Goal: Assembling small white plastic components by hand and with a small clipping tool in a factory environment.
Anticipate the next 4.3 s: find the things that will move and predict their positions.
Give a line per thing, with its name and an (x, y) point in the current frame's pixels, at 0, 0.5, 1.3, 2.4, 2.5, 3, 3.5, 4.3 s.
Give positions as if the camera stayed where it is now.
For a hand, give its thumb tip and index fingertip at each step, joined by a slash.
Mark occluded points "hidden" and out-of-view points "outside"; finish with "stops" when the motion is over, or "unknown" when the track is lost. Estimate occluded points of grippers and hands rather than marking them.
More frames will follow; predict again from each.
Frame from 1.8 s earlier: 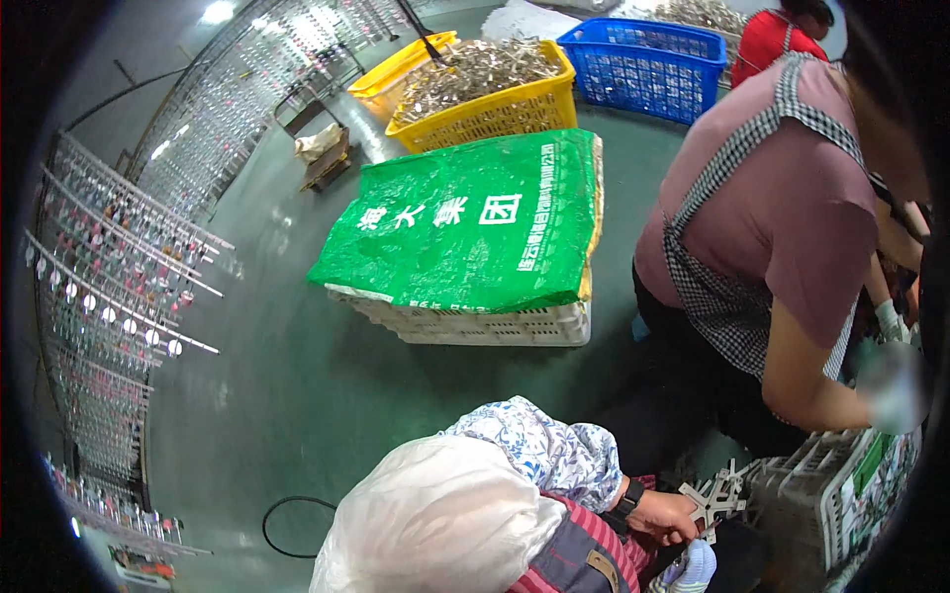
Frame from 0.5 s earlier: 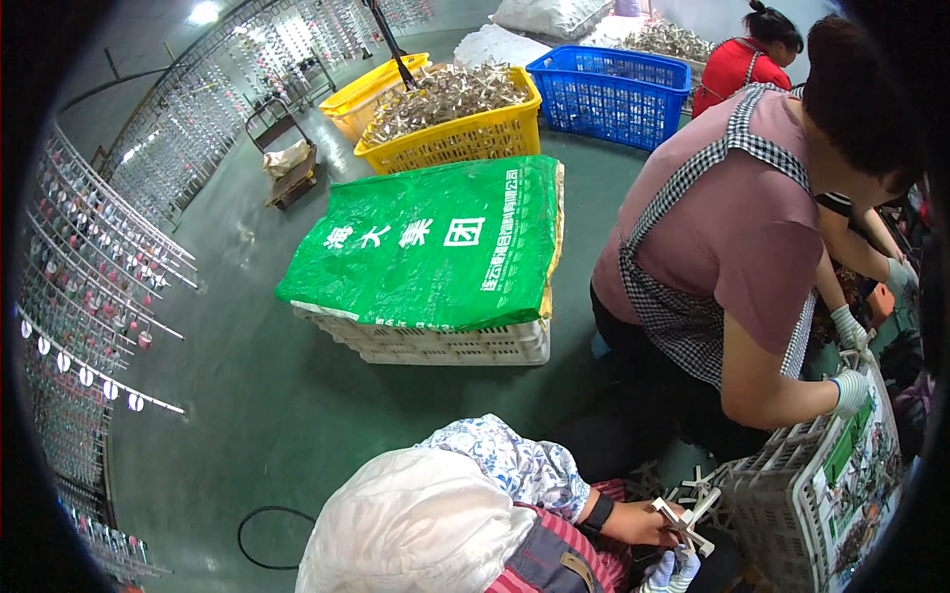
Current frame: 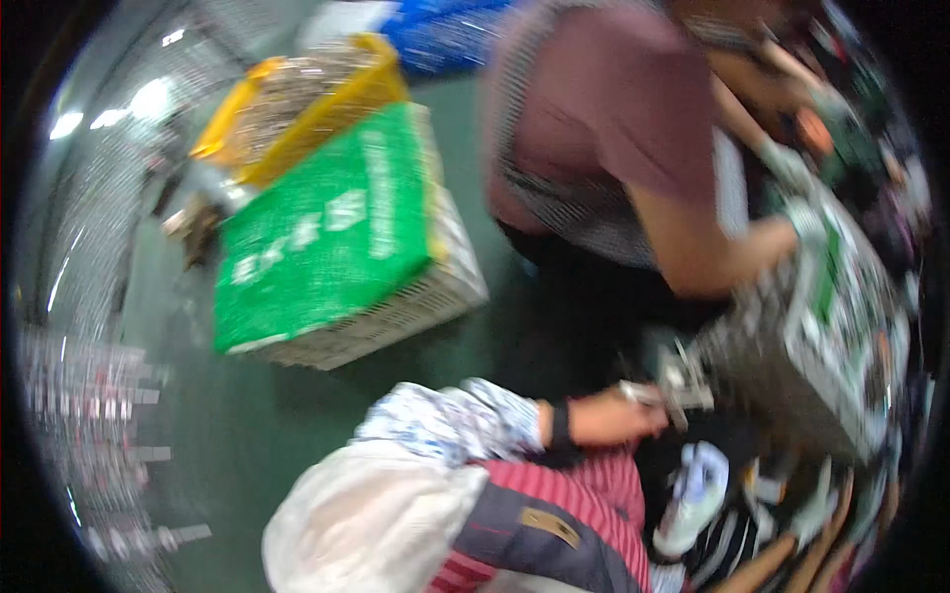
white star-shaped plastic holder: (671, 396) (656, 435) (656, 433) (658, 437) (655, 440) (647, 452) (638, 473) (636, 478)
V-shaped metal spring clip: hidden (687, 459) (684, 461) (686, 460) (684, 462) (680, 479) (673, 472) (669, 467)
left hand: (663, 420)/(666, 422) (647, 451)/(650, 453) (649, 449)/(662, 451) (645, 456)/(635, 453) (643, 460)/(629, 458) (609, 449)/(632, 441) (665, 461)/(693, 449) (670, 466)/(679, 456)
right hand: (697, 461)/(697, 454) (704, 450)/(707, 439) (708, 444)/(706, 438) (705, 445)/(705, 439) (704, 444)/(704, 437) (697, 461)/(694, 453) (684, 466)/(688, 457) (680, 459)/(681, 448)

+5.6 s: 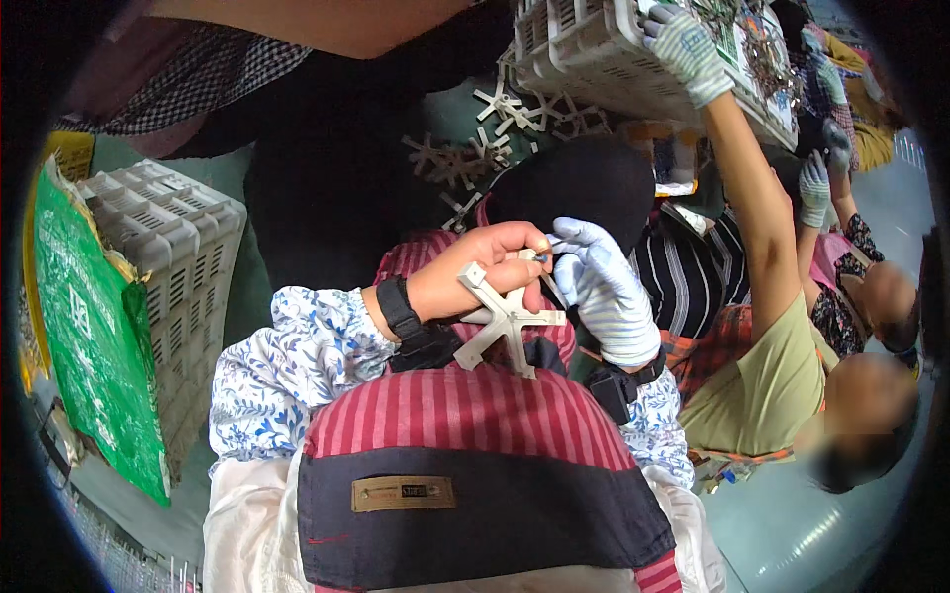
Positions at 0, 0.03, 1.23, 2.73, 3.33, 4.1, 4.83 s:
white star-shaped plastic holder: (508, 316) (507, 315) (505, 318) (506, 309) (507, 302) (499, 301) (485, 298)
V-shaped metal spring clip: (543, 259) (543, 260) (538, 263) (527, 257) (524, 247) (513, 245) (503, 249)
small metal screwdriver: hidden hidden (571, 283) (551, 262) (544, 252) (531, 252) (519, 254)
left hand: (539, 268)/(549, 266) (538, 266)/(548, 265) (537, 272)/(546, 270) (529, 270)/(534, 258) (530, 259)/(541, 237) (517, 261)/(527, 232) (503, 261)/(517, 219)
right hand: (600, 249)/(564, 226) (597, 253)/(562, 230) (606, 298)/(594, 261) (586, 282)/(583, 266) (590, 276)/(578, 246) (550, 262)/(553, 270) (532, 261)/(538, 264)

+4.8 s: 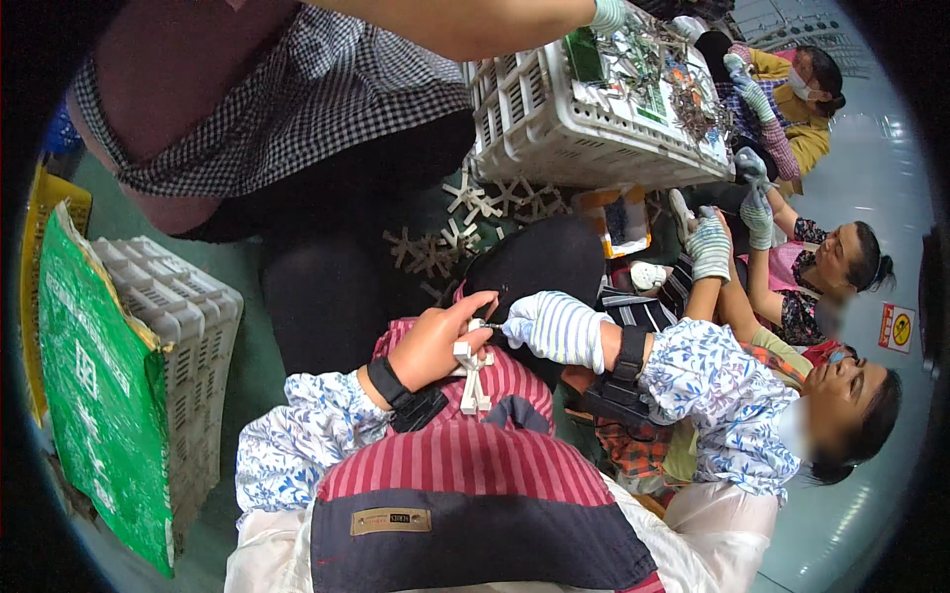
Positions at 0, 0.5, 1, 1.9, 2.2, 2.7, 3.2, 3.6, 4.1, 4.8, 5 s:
white star-shaped plastic holder: (473, 366) (454, 331) (467, 340) (470, 333) (478, 347) (476, 353) (476, 365) (478, 368) (491, 375) stops
V-shaped metal spring clip: (484, 323) (459, 289) (477, 298) (468, 285) (470, 298) (458, 306) (469, 314) (472, 319) (468, 334) stops
small metal screwdriver: (497, 326) hidden hidden hidden hidden (566, 291) (543, 293) (542, 293) (532, 299) stops
left hand: (485, 333)/(492, 297) (451, 278)/(476, 283) (471, 284)/(491, 294) (465, 279)/(483, 291) (486, 303)/(491, 311) (479, 319)/(476, 304) (486, 330)/(480, 319) (491, 336)/(482, 321) (503, 353)/(522, 326) (512, 347)/(532, 331) (513, 345)/(526, 332)
right hand: (509, 330)/(514, 333) (623, 146)/(611, 132) (591, 95)/(582, 89) (633, 95)/(623, 83) (613, 179)/(605, 162) (542, 320)/(534, 301) (529, 324)/(522, 307) (525, 321)/(517, 298) (523, 326)/(511, 300) (519, 336)/(507, 299) (520, 339)/(508, 304)

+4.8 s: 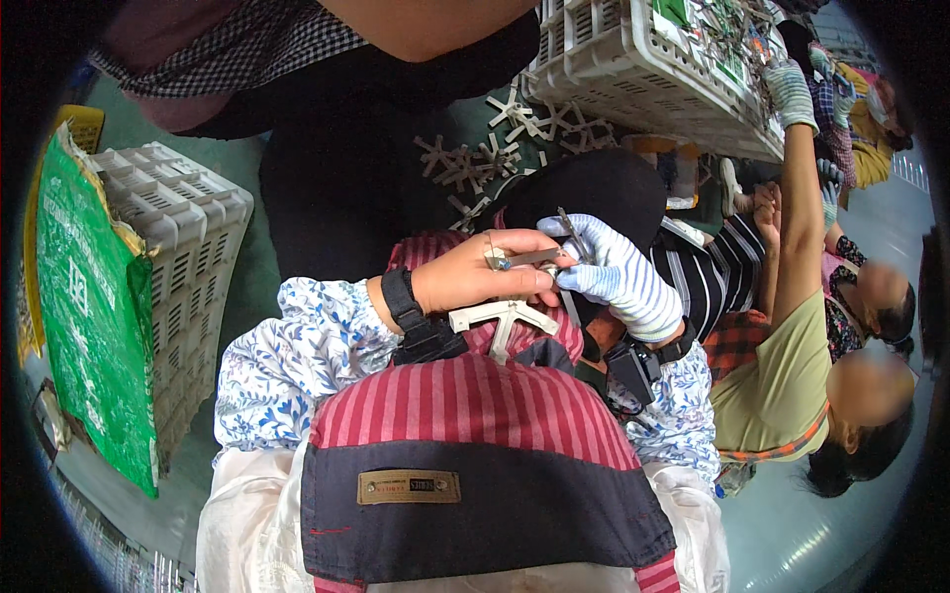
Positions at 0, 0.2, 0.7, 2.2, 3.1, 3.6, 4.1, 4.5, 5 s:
V-shaped metal spring clip: (500, 262) (502, 257) (504, 261) (509, 266) stops
small metal screwdriver: (572, 231) (573, 231) (589, 231) (576, 242) (568, 247) (567, 250) (567, 254) (567, 255) (589, 286)
left hand: (549, 280)/(573, 266) (550, 278)/(565, 266) (550, 281)/(568, 272) (554, 286)/(573, 269) (560, 278)/(562, 275) (554, 288)/(561, 284) stops
right hand: (559, 270)/(549, 224) (558, 273)/(548, 231) (564, 274)/(569, 222) (557, 277)/(564, 249) (553, 279)/(560, 255) (558, 285)/(552, 257) (557, 290)/(550, 260) (561, 290)/(547, 249) (625, 303)/(606, 265)

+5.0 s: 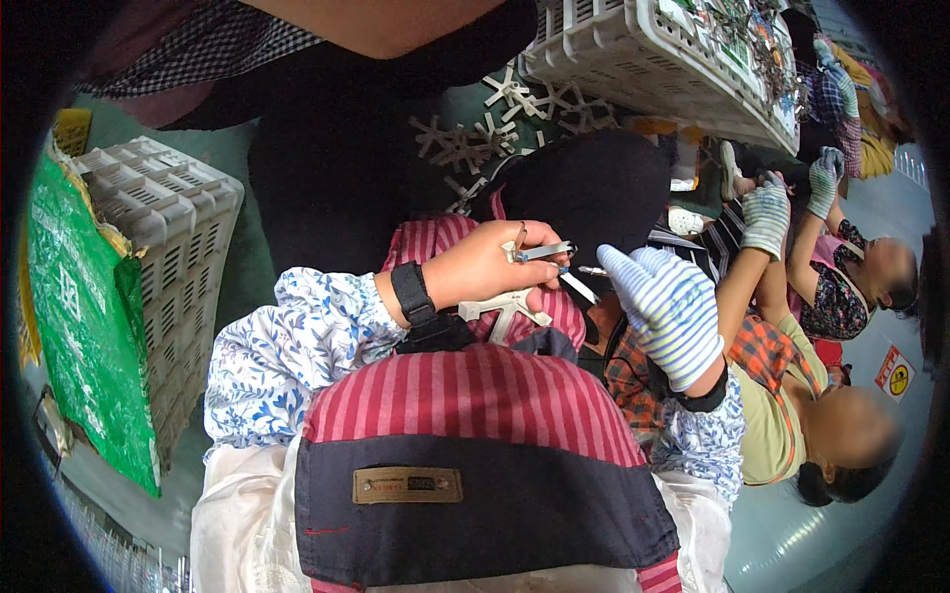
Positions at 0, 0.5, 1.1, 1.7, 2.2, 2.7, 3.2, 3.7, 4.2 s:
white star-shaped plastic holder: (514, 302) (513, 301) (513, 302) (508, 300) (499, 308) (503, 290) (490, 302) (494, 290) (494, 252)
V-shaped metal spring clip: (518, 255) (520, 255) (520, 256) (526, 257) (529, 263) (516, 239) (515, 252) (500, 245) (467, 204)
V-shaped metal spring clip: (566, 274) (566, 274) (567, 275) (556, 264) (557, 271) (546, 254) (539, 261) (540, 256) (528, 206)
small metal screwdriver: (595, 271) (586, 275) (587, 273) (573, 265) (568, 270) (560, 246) (555, 253) (574, 257) hidden
left hand: (555, 275)/(562, 266) (556, 274)/(564, 265) (558, 273)/(565, 264) (538, 266)/(561, 239) (530, 268)/(552, 236) (527, 255)/(547, 226) (516, 265)/(541, 236) (528, 251)/(539, 225) (507, 194)/(520, 198)
right hand: (631, 289)/(613, 251) (621, 298)/(605, 251) (622, 298)/(607, 250) (603, 291)/(599, 250) (590, 277)/(579, 274) (581, 259)/(587, 248) (557, 271)/(557, 278) (580, 274)/(584, 256) (700, 50)/(684, 25)

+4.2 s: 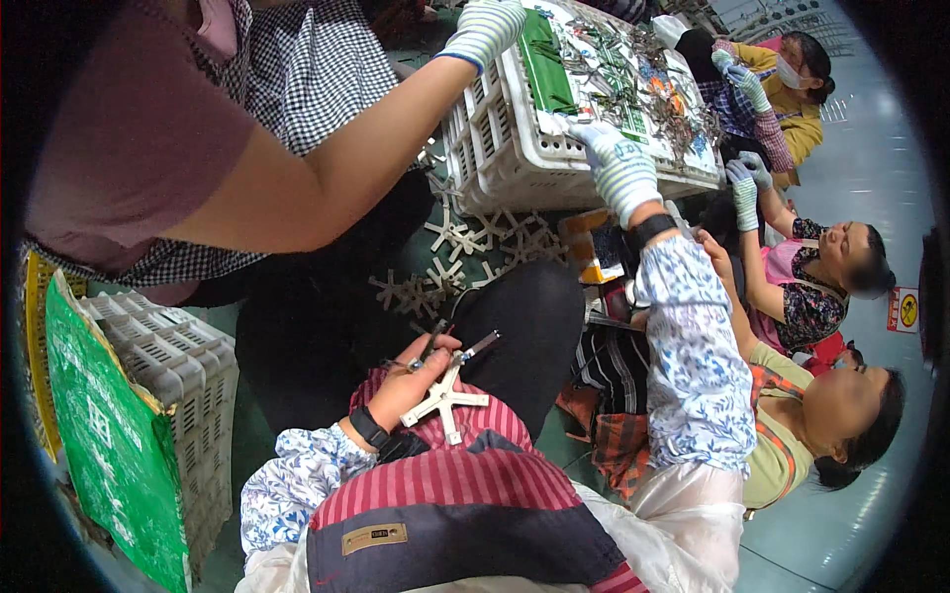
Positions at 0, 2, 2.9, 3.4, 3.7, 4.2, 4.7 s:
white star-shaped plastic holder: (444, 397) (443, 391) (441, 394) (444, 396) (446, 401) (484, 429) (483, 437)
V-shaped metal spring clip: (416, 363) (409, 383) (412, 387) (416, 393) (415, 390) (447, 450) (453, 466)
V-shaped metal spring clip: (465, 354) (454, 343) (454, 345) (459, 350) (457, 350) (464, 390) (464, 404)
left hand: (444, 351)/(459, 348) (433, 365)/(449, 330) (437, 370)/(449, 331) (447, 370)/(450, 337) (447, 378)/(448, 336) (478, 390)/(500, 365) (504, 404)/(512, 394)
right hand: (592, 149)/(572, 131) (506, 378)/(502, 368) (505, 381)/(501, 376) (505, 372)/(498, 366) (502, 381)/(492, 357) (512, 391)/(503, 360) (511, 396)/(493, 356)

